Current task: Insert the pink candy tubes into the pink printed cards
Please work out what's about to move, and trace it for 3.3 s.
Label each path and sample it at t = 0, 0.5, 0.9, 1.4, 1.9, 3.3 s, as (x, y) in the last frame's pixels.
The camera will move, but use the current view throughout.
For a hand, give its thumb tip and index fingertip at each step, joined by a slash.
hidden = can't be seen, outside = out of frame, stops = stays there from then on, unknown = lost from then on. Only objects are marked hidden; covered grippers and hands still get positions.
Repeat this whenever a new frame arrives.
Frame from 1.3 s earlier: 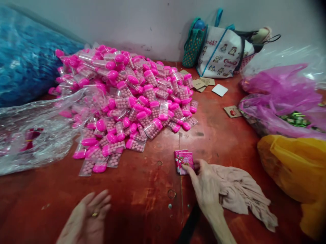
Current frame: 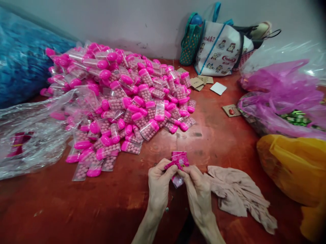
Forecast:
pink printed card sleeve: (176, 170) (171, 166) (165, 170) (169, 168) (170, 169) (139, 158)
left hand: (177, 165)/(178, 170) (174, 165)/(174, 164) (170, 164)/(166, 167) (168, 165)/(162, 163) (165, 165)/(164, 168) (135, 156)/(136, 157)
right hand: (181, 171)/(177, 175) (176, 172)/(173, 180) (174, 173)/(170, 171) (178, 170)/(173, 172) (176, 167)/(171, 173) (160, 158)/(158, 147)

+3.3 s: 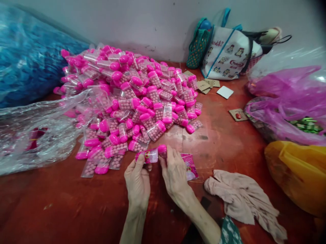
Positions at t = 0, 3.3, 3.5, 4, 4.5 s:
pink printed card sleeve: (147, 157) (152, 163) (151, 161) (160, 155) (164, 152)
pink-capped candy tube: (164, 152) (169, 178) (170, 179) (175, 179) (176, 173)
right hand: (167, 158)/(165, 148) (164, 187)/(163, 161) (163, 191)/(163, 160) (168, 188)/(175, 154) (168, 181)/(180, 151)

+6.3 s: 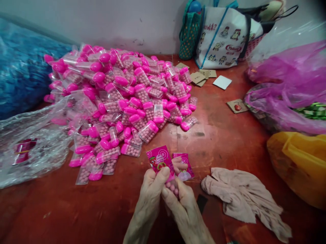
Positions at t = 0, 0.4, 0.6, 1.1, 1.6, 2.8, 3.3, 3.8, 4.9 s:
pink printed card sleeve: (160, 161) (153, 165) (151, 163) (155, 161) (155, 167) (168, 163) (177, 161) (173, 164) (154, 175)
pink-capped candy tube: (171, 184) (164, 184) (160, 184) (165, 183) (163, 187) (167, 181) (168, 178) (165, 178) (156, 182)
right hand: (163, 187)/(160, 192) (157, 191)/(155, 190) (153, 190)/(151, 183) (157, 188)/(156, 194) (158, 193)/(157, 195) (172, 170)/(170, 175) (169, 170)/(168, 171) (163, 175)/(164, 175) (155, 193)/(148, 178)

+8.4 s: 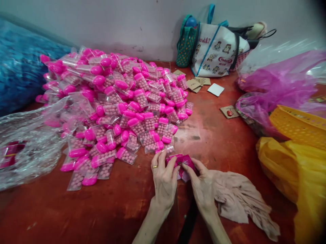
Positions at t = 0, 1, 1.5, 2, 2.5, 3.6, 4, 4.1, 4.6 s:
pink printed card sleeve: (178, 163) (175, 168) (167, 164) (170, 168) (172, 168) (171, 176) (169, 178) (169, 178) (165, 178)
left hand: (176, 165)/(177, 157) (169, 158)/(170, 170) (159, 155)/(161, 163) (164, 157)/(166, 162) (163, 160)/(166, 165) (172, 163)/(169, 166) (168, 167)/(166, 169) (167, 167)/(164, 171) (157, 169)/(152, 169)
right hand: (187, 164)/(186, 160) (179, 169)/(177, 170) (186, 164)/(184, 160) (182, 163)/(180, 160) (187, 163)/(182, 159) (178, 172)/(177, 185) (176, 176)/(172, 180) (175, 175)/(170, 177) (173, 175)/(169, 176)

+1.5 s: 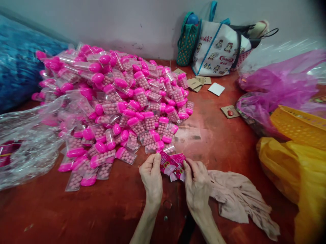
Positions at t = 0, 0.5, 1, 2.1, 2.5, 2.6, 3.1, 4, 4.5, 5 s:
pink printed card sleeve: (168, 165) (171, 168) (173, 169) (172, 177) (171, 179) (171, 179) (166, 179) (162, 183) (149, 160) (151, 151)
left hand: (160, 155)/(162, 163) (165, 158)/(167, 163) (164, 160)/(166, 165) (173, 164)/(170, 166) (169, 168)/(167, 170) (168, 168)/(165, 172) (158, 169)/(152, 170) (154, 169)/(161, 170) (142, 153)/(140, 153) (145, 147)/(144, 146)
right hand: (188, 164)/(185, 160) (183, 163)/(181, 160) (188, 164)/(183, 159) (179, 173)/(178, 186) (177, 176)/(173, 181) (177, 176)/(171, 178) (174, 176)/(171, 177) (170, 179)/(167, 187) (165, 151)/(163, 144) (167, 152)/(165, 149)

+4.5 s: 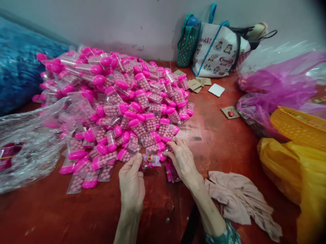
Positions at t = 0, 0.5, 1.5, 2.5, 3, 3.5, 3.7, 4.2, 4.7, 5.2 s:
pink-capped candy tube: (166, 153) (165, 155) (179, 158) (177, 161) (174, 168) (172, 168) (170, 167) stops
pink printed card sleeve: (151, 161) (152, 153) (155, 154) (158, 157) (157, 160) (156, 160) (154, 156) (160, 150) (155, 151) (159, 151)
left hand: (143, 154)/(142, 155) (147, 149)/(146, 147) (148, 151)/(148, 151) (156, 152)/(161, 143) (157, 153)/(161, 145) (157, 155)/(160, 147) (157, 155)/(153, 148) (166, 158)/(164, 156) (167, 160)/(167, 157) (167, 158)/(171, 159)
right hand: (166, 152)/(164, 145) (168, 153)/(166, 150) (176, 159)/(181, 163) (175, 166)/(178, 166) (175, 170)/(174, 170) (172, 170)/(170, 165) (171, 169)/(169, 165) (171, 166)/(171, 164) (171, 166)/(168, 170) (168, 169)/(166, 168)

